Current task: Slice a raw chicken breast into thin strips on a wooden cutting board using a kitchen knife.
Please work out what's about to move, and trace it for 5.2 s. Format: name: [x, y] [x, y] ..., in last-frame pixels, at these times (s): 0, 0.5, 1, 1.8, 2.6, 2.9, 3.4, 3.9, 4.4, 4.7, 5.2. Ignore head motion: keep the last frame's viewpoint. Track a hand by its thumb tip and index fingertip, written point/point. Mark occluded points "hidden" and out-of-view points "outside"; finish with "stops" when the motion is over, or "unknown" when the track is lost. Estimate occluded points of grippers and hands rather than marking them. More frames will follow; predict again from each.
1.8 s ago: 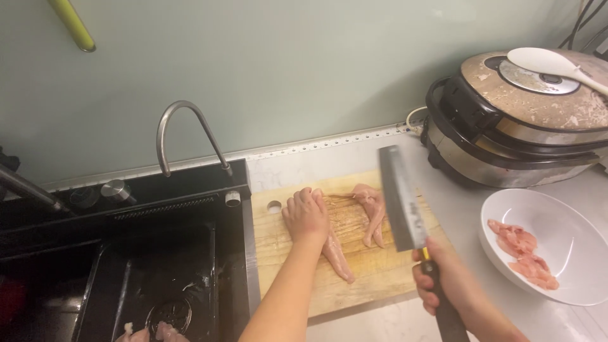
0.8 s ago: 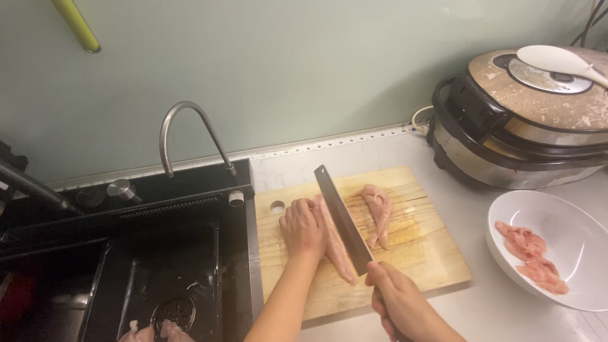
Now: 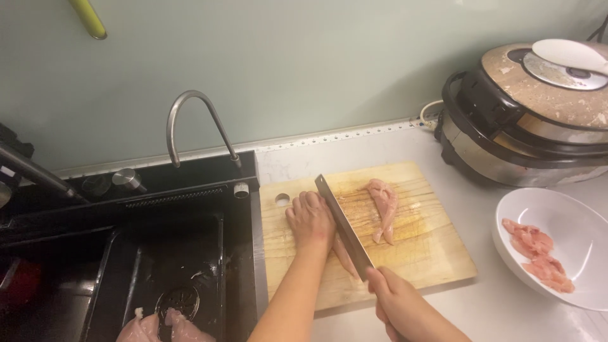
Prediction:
kitchen cleaver with black handle: [351, 241] [359, 261] [380, 238] [358, 226] [373, 224] [425, 215] [394, 228] [348, 228] [346, 229] [335, 229] [335, 232]
long piece of raw chicken breast: [337, 245] [338, 246] [338, 243] [338, 231] [326, 190] [354, 174] [325, 226] [329, 222] [323, 222] [320, 224] [311, 228]
thin raw chicken strip: hidden hidden [362, 239] [371, 213] [381, 208] [394, 212] [390, 205] stops
left hand: [324, 201]/[319, 201] [323, 201]/[319, 201] [323, 203]/[319, 202] [322, 197]/[324, 190] [311, 177]/[319, 172] [345, 157]/[347, 149] [297, 227]/[286, 212] [325, 218]/[320, 213] [312, 217]/[308, 217] [315, 219]/[310, 217] [301, 220]/[298, 223]
right hand: [371, 272]/[369, 291] [380, 294]/[385, 311] [404, 264]/[398, 281] [378, 240]/[372, 262] [390, 244]/[384, 262] [443, 233]/[437, 251] [422, 261]/[420, 277] [367, 252]/[375, 273] [373, 255]/[373, 275] [353, 253]/[356, 276] [361, 255]/[358, 276]

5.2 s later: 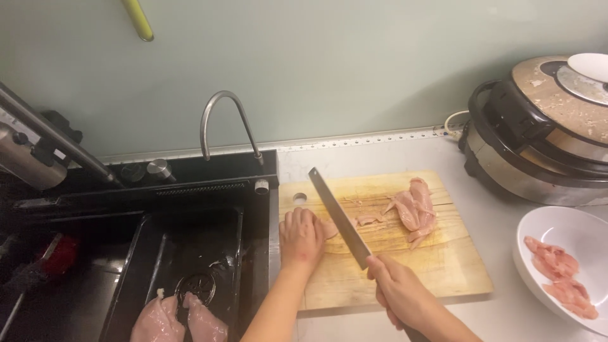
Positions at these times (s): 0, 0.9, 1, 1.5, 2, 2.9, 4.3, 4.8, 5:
kitchen cleaver with black handle: [350, 234] [338, 234] [333, 242] [336, 229] [340, 240] [391, 220] [398, 267] [402, 229] [399, 228]
long piece of raw chicken breast: [327, 228] [318, 232] [318, 235] [310, 238] [308, 237] [312, 237] [335, 245] [347, 244] [376, 227]
left hand: [317, 220]/[314, 222] [308, 222]/[306, 227] [308, 223]/[306, 227] [305, 223]/[301, 221] [301, 232]/[298, 233] [315, 243]/[312, 241] [315, 252]/[308, 222] [343, 248]/[343, 236] [374, 235]/[377, 219]
right hand: [374, 258]/[370, 279] [364, 260]/[360, 280] [357, 267]/[355, 288] [356, 241]/[353, 261] [368, 269]/[363, 290] [411, 247]/[407, 260] [444, 330]/[453, 332] [429, 269]/[431, 293] [424, 268]/[428, 294]

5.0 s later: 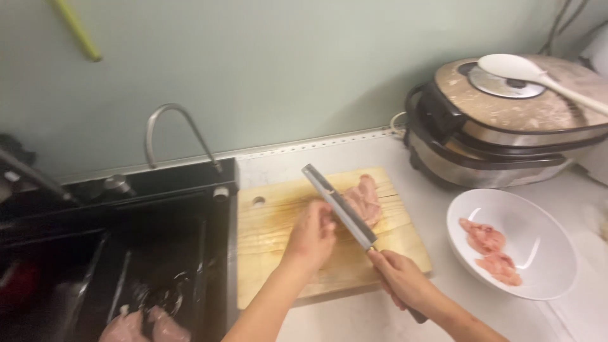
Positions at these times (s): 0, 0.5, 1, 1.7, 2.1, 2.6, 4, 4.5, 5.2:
kitchen cleaver with black handle: [351, 219] [385, 223] [367, 224] [349, 262] [352, 248] [368, 223] [366, 231] [349, 265] [364, 251]
small raw chicken piece: hidden [320, 219] [306, 235] [300, 236] [298, 237] [313, 231] hidden hidden hidden
left hand: [328, 227]/[330, 211] [386, 198]/[392, 195] [298, 243]/[300, 217] [277, 260]/[268, 231] [275, 248]/[272, 225] [309, 241]/[310, 228] [301, 252]/[287, 220] [281, 259]/[271, 231] [291, 249]/[285, 224]
right hand: [374, 251]/[380, 275] [399, 250]/[402, 274] [393, 263]/[397, 289] [382, 306]/[395, 312] [388, 298]/[400, 300] [401, 262]/[408, 286] [400, 283]/[406, 297] [387, 313]/[399, 312] [401, 301]/[414, 322]

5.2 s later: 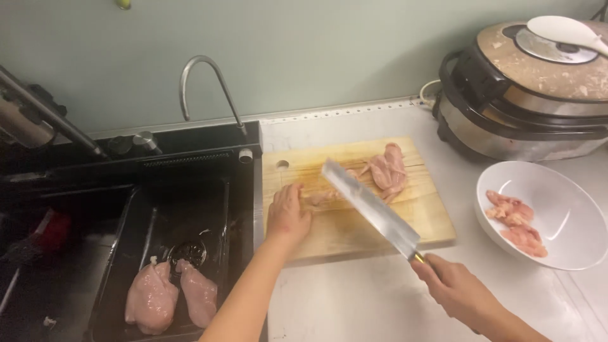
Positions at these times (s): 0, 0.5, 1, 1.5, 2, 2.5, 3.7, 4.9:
kitchen cleaver with black handle: [381, 219] [392, 190] [413, 196] [400, 197] [391, 200] [371, 213] [385, 194] [401, 192]
small raw chicken piece: [321, 198] [373, 185] hidden hidden hidden hidden hidden hidden
small raw chicken piece: hidden hidden hidden [353, 189] [323, 199] [319, 197] [324, 201] hidden
left hand: [308, 213]/[303, 188] [367, 183]/[371, 164] [356, 180]/[364, 163] [344, 193]/[352, 179] [322, 202]/[314, 176] [293, 215]/[284, 186] [315, 197]/[310, 180] [347, 191]/[357, 177]
right hand: [416, 267]/[427, 288] [413, 228]/[411, 250] [434, 234]/[433, 260] [424, 235]/[425, 261] [417, 242]/[421, 265] [401, 263]/[410, 264] [410, 233]/[416, 260] [427, 232]/[427, 257]

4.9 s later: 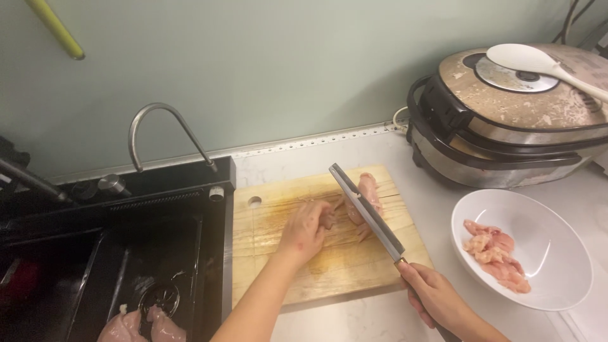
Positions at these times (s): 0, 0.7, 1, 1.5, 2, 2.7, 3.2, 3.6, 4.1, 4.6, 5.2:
kitchen cleaver with black handle: [375, 222] [349, 233] [352, 241] [358, 272] [351, 230] [364, 220] [377, 218] [369, 223] [355, 250] [358, 241] [365, 216]
small raw chicken piece: [327, 219] [285, 236] [285, 236] [285, 236] [294, 235] [493, 239] hidden hidden hidden hidden hidden
small raw chicken piece: hidden hidden hidden [325, 212] [325, 212] [325, 212] [323, 205] [303, 226] [303, 226] [303, 226] [316, 224]
left hand: [320, 226]/[328, 211] [274, 254]/[266, 229] [267, 261]/[260, 237] [266, 259]/[262, 236] [289, 237]/[285, 213] [486, 237]/[493, 207] [319, 214]/[325, 195] [284, 242]/[287, 205] [273, 254]/[269, 224] [278, 248]/[272, 221] [313, 231]/[316, 212]
right hand: [403, 265]/[405, 290] [379, 289]/[392, 293] [383, 299]/[395, 299] [393, 319]/[408, 326] [382, 274]/[390, 299] [399, 265]/[395, 281] [404, 260]/[410, 286] [399, 280]/[411, 297] [387, 299]/[400, 297] [388, 292]/[400, 294] [389, 255]/[401, 281]

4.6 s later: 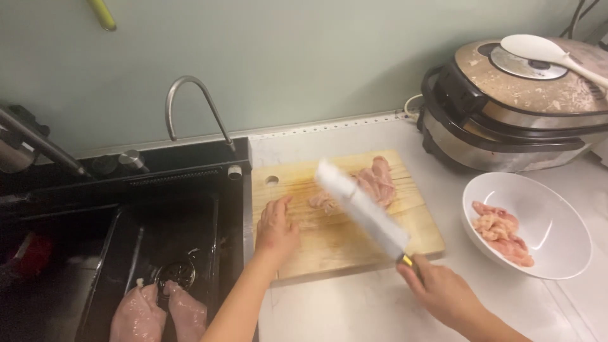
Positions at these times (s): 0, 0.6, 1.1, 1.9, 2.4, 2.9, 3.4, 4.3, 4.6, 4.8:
kitchen cleaver with black handle: [372, 218] [381, 194] [385, 187] [371, 199] [370, 207] [367, 203] [404, 177] [392, 189] [391, 186] [388, 184]
thin raw chicken strip: [371, 185] [371, 185] [371, 185] [371, 185] [371, 185] [371, 185] [366, 184] [353, 153] [340, 153] [345, 142]
small raw chicken piece: [321, 202] [333, 200] [323, 169] [332, 166] [412, 178] [503, 191] hidden hidden hidden hidden
left hand: [295, 222]/[290, 196] [328, 208]/[331, 190] [319, 176]/[319, 160] [333, 178]/[333, 164] [344, 181]/[347, 165] [499, 201]/[506, 192] [355, 179]/[354, 169] [349, 128]/[348, 133] [346, 122]/[346, 130] [334, 125]/[337, 130]
right hand: [402, 265]/[411, 268] [403, 230]/[413, 255] [407, 224]/[416, 248] [398, 233]/[409, 244] [396, 244]/[409, 250] [406, 271]/[407, 276] [424, 211]/[421, 235] [405, 217]/[403, 224] [403, 212]/[400, 222] [400, 211]/[397, 222]

